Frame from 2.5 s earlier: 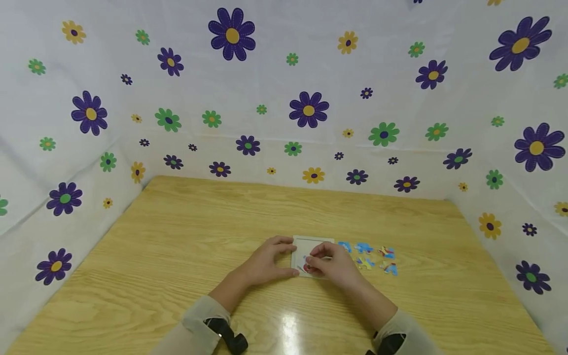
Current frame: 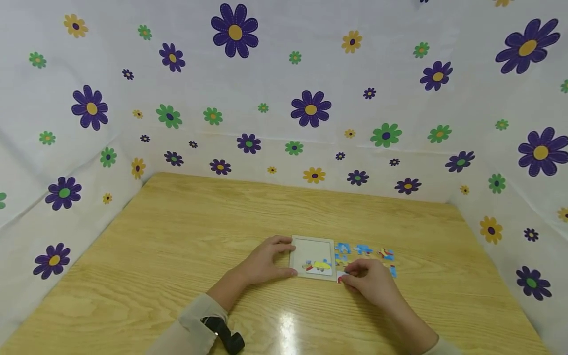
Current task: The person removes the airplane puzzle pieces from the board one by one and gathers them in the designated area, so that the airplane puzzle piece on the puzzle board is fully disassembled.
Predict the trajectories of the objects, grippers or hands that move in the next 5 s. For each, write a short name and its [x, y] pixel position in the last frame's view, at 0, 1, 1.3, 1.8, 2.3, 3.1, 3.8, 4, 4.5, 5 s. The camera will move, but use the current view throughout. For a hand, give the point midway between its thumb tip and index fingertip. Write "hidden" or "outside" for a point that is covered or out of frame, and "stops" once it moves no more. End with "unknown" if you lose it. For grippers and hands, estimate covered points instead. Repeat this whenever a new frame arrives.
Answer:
white puzzle piece with red and yellow markings: [312, 266] [312, 268] [313, 266] [316, 269] [341, 271] [370, 279] [366, 281] [365, 281] [368, 280] [370, 278]
right hand: [342, 272] [314, 264] [314, 264] [320, 262] [342, 264] [366, 274] [364, 277] [365, 277] [346, 266] [321, 263]

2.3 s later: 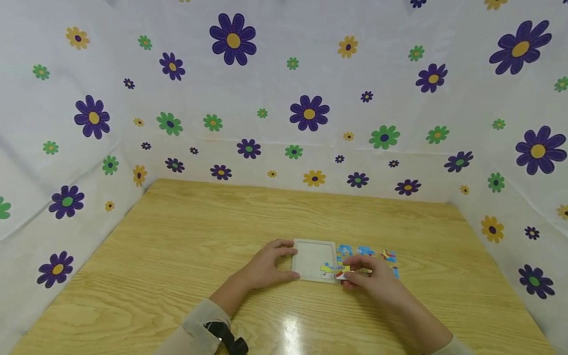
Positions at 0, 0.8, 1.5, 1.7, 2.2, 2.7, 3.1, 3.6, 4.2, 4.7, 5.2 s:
white puzzle piece with red and yellow markings: [343, 273] [372, 280] [368, 283] [367, 283] [370, 282] [372, 280] [374, 279] [374, 279] hidden hidden hidden
white puzzle piece with yellow and blue markings: [328, 270] [328, 270] [328, 270] [328, 270] [328, 270] [326, 267] [326, 268] [326, 270] [332, 269] [348, 271] [373, 281]
right hand: [343, 267] [368, 276] [366, 279] [367, 279] [347, 268] [323, 265] [321, 267] [321, 269] [332, 260] [350, 266] [374, 275]

